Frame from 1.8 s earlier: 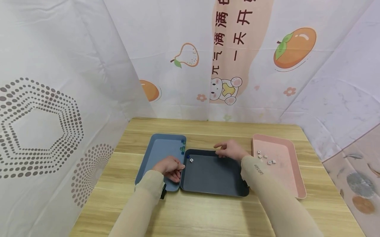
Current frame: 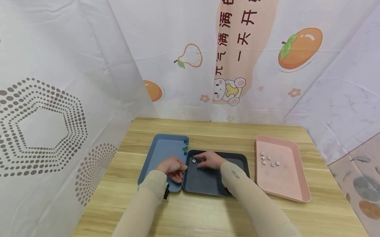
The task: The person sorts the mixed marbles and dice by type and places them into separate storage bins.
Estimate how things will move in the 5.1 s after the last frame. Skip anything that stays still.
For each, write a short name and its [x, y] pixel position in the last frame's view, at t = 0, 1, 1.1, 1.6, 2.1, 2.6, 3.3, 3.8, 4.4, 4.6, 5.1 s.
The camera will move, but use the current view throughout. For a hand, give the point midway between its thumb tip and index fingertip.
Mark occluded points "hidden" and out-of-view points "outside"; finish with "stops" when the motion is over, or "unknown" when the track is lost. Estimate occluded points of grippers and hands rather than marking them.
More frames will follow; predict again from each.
white die: [194, 161] [197, 167] [198, 167] [211, 159] [238, 155] [255, 157] [266, 163] [267, 169] stops
right hand: [194, 163] [195, 169] [196, 169] [209, 161] [237, 156] [255, 159] [266, 167] [266, 174] [268, 176] [268, 176] [267, 173]

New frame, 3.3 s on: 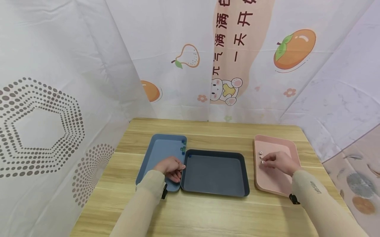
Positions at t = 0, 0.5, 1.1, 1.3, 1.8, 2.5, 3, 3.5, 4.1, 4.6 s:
white die: [262, 162] [264, 168] [265, 171] [265, 170] [265, 170] [265, 170] [265, 170] hidden hidden hidden
left hand: [181, 172] [181, 172] [181, 172] [181, 172] [181, 172] [181, 172] [182, 172] [182, 170] [193, 155] [191, 158]
right hand: [263, 166] [263, 172] [265, 175] [265, 174] [264, 171] [255, 158] [244, 158] [243, 164] stops

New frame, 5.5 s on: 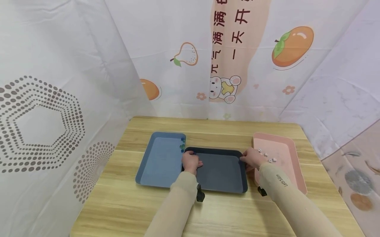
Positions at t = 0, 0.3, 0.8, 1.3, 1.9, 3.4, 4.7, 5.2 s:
left hand: [193, 155] [197, 155] [201, 156] [202, 155] [205, 150] [172, 143] [176, 148] [177, 150]

